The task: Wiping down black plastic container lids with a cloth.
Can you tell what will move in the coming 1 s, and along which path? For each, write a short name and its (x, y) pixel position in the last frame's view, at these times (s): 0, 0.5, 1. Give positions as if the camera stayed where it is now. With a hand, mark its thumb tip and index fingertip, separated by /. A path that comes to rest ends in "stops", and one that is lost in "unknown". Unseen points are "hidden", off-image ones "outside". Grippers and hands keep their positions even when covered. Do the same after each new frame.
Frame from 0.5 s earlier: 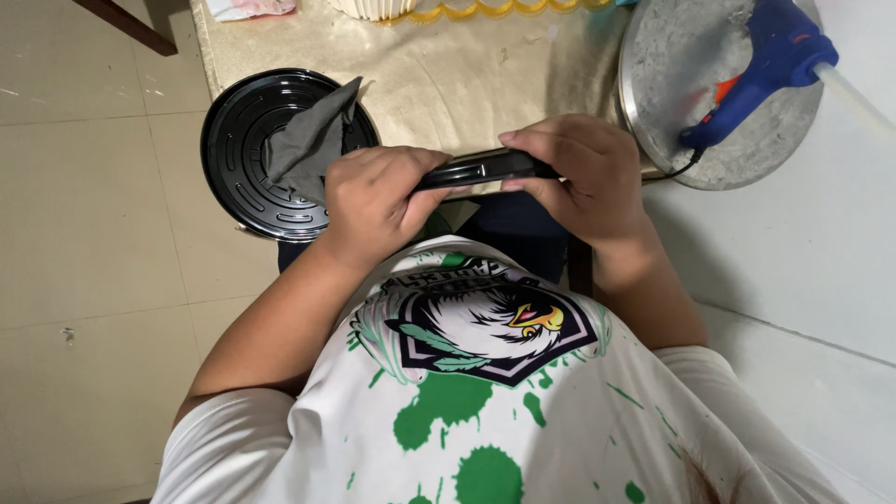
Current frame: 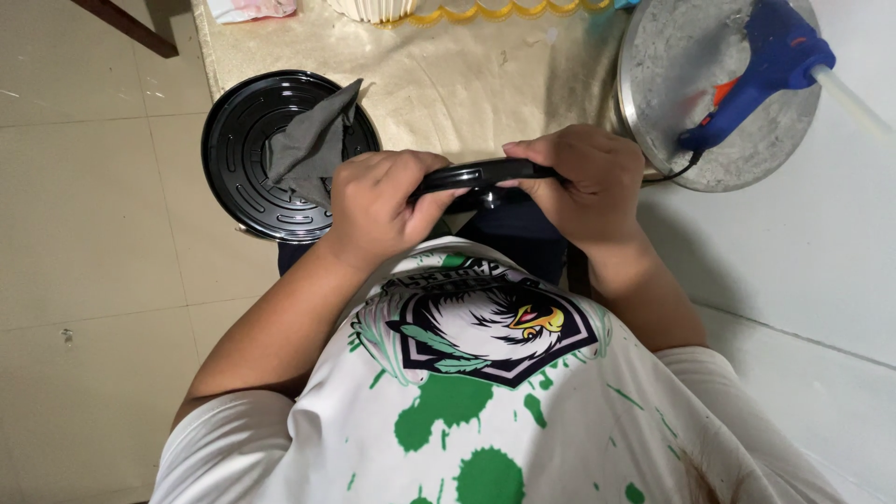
left hand: (462, 186)/(440, 172) (470, 188)/(453, 157) (455, 168)/(437, 148)
right hand: (502, 175)/(514, 147) (499, 168)/(511, 141) (543, 154)/(542, 129)

